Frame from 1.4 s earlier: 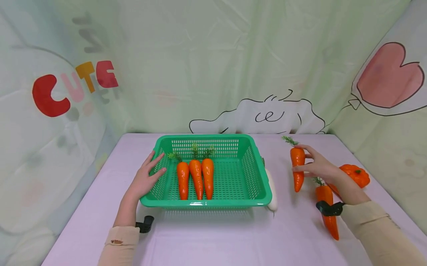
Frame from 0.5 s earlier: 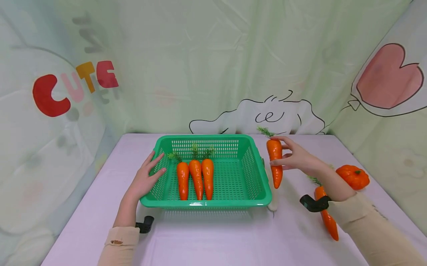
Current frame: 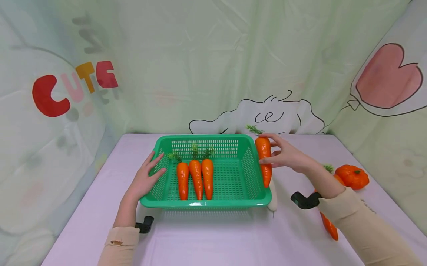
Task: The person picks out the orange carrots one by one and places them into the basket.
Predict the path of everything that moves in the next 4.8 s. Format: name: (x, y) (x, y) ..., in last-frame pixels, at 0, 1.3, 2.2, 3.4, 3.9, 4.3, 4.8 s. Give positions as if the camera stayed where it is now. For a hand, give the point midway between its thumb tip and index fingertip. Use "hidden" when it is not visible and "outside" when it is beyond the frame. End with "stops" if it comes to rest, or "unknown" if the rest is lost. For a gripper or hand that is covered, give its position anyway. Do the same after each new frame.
orange toy carrot with green leaves: (264, 158) (241, 155) (228, 159) (223, 171) (222, 176) stops
right hand: (270, 148) (246, 145) (232, 150) (226, 164) stops

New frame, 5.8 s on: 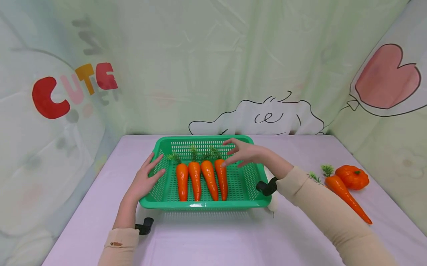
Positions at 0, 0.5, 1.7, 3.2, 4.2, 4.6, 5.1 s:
right hand: (232, 154) (240, 151) (266, 152) (301, 160) (322, 172) (327, 178) (331, 183)

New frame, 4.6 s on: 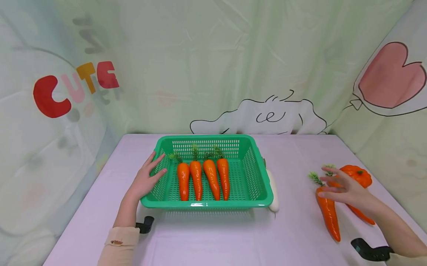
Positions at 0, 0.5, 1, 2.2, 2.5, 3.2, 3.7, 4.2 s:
thick orange toy carrot with green leaves: (328, 210) (328, 210) (328, 210) (327, 209) (327, 209) (325, 207) (324, 200) (317, 193)
right hand: (331, 177) (335, 183) (338, 187) (333, 195) (333, 196) (331, 193) (329, 188) (322, 178)

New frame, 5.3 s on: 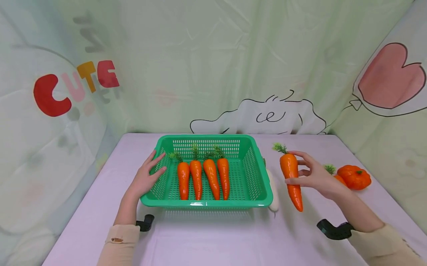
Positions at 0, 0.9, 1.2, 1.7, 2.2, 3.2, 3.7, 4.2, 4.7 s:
thick orange toy carrot with green leaves: (292, 178) (273, 170) (265, 167) (252, 161) (238, 156) (217, 158) (208, 161) (199, 164) (194, 168)
right hand: (297, 164) (277, 156) (270, 154) (256, 149) (242, 145) (221, 147) (211, 152) (203, 156) (199, 160)

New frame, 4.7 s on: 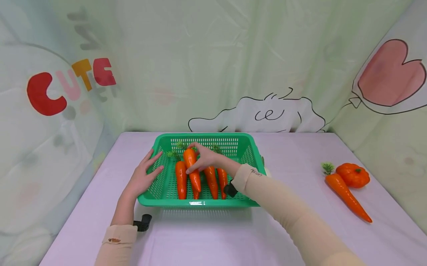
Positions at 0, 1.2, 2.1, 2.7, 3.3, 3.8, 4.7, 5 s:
thick orange toy carrot with green leaves: (192, 167) (188, 172) (190, 177) stops
right hand: (197, 159) (194, 163) (198, 155) (205, 146) (221, 141) (239, 142) (273, 143) (285, 145)

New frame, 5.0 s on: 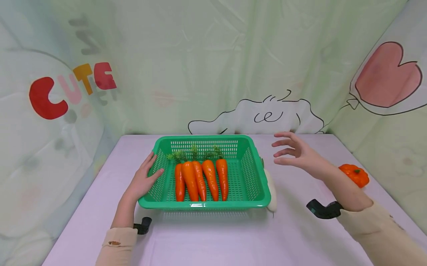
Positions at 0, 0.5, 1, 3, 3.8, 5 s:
long orange toy carrot with green leaves: (344, 196) (344, 196) (344, 196) (344, 196) (344, 196) (334, 199)
right hand: (283, 147) (297, 149) (313, 155) (348, 177) unknown

